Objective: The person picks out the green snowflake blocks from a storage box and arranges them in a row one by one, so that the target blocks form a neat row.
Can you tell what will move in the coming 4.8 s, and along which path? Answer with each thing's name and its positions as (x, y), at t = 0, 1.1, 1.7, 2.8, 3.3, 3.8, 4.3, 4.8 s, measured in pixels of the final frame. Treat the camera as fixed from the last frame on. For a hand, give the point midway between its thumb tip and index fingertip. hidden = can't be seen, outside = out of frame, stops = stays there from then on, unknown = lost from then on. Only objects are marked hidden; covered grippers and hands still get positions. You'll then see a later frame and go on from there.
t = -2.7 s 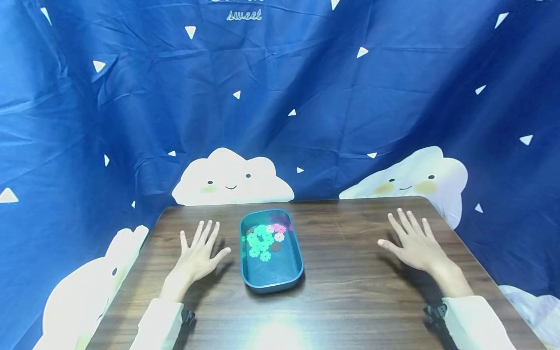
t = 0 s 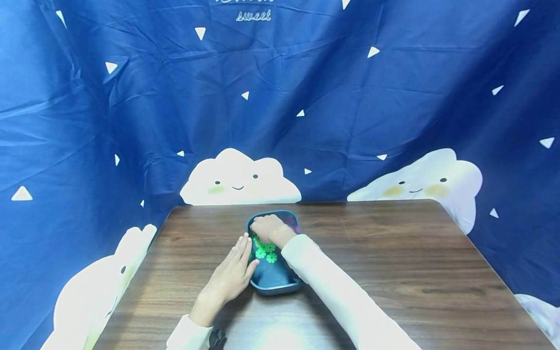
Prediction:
green snowflake block: hidden (269, 222) (305, 209) (332, 226) stops
right hand: (261, 236) (274, 224) (311, 211) (337, 227) (336, 227) (309, 219) (281, 222) (275, 229)

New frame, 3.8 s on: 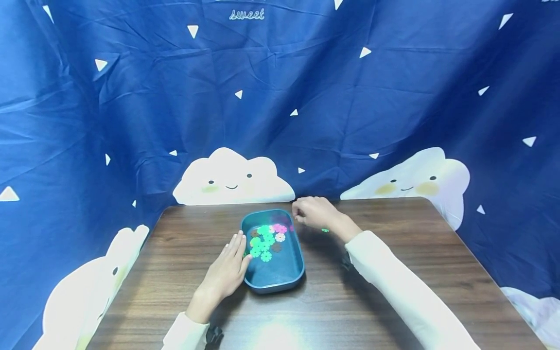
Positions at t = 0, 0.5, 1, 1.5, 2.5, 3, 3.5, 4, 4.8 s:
green snowflake block: (265, 229) (265, 229) (265, 229) (261, 231) (262, 227) (277, 217) (305, 212) (334, 213) (342, 224)
right hand: (303, 217) (276, 221) (270, 228) (269, 228) (269, 225) (282, 220) (310, 214) (340, 215) (349, 225)

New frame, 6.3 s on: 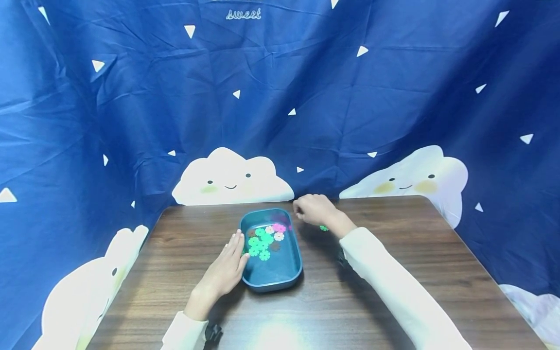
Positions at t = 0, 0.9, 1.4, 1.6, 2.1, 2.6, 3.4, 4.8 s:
green snowflake block: (260, 232) (260, 232) (260, 232) (260, 232) (257, 234) (258, 231) (277, 216) (336, 215)
right hand: (304, 215) (263, 225) (260, 231) (260, 231) (260, 230) (265, 227) (282, 219) (340, 217)

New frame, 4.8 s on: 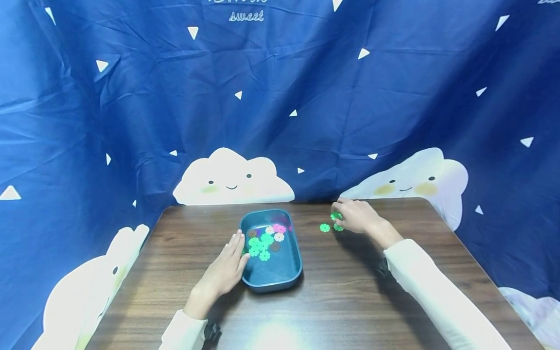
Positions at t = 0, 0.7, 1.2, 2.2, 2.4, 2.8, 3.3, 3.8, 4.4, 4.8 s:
green snowflake block: (336, 216) (353, 222) (356, 226) stops
right hand: (340, 218) (357, 223) (360, 227) (358, 224) (350, 222) (324, 221) (293, 223) (271, 226) (259, 234) (256, 240)

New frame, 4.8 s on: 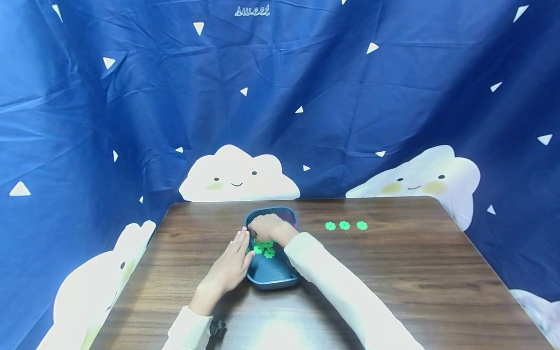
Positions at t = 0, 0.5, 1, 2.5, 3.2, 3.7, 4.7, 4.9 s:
green snowflake block: (258, 241) (258, 242) (258, 242) (299, 215) (341, 217) (368, 221) (376, 225) (376, 225)
right hand: (261, 238) (263, 238) (263, 236) (303, 217) (346, 219) (373, 221) (383, 226) (382, 226)

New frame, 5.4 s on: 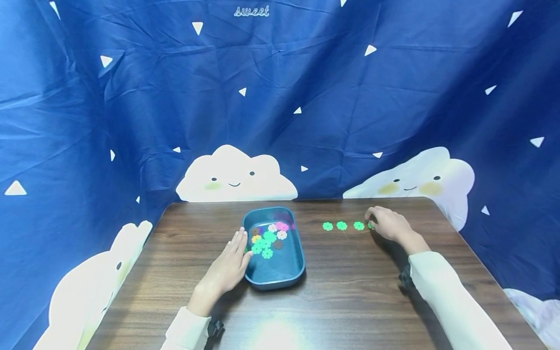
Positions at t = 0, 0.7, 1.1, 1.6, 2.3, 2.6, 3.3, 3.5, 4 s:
right hand: (373, 221) (327, 215) (296, 217) (273, 221) (268, 229) (270, 232) (274, 232) (273, 233) (268, 232)

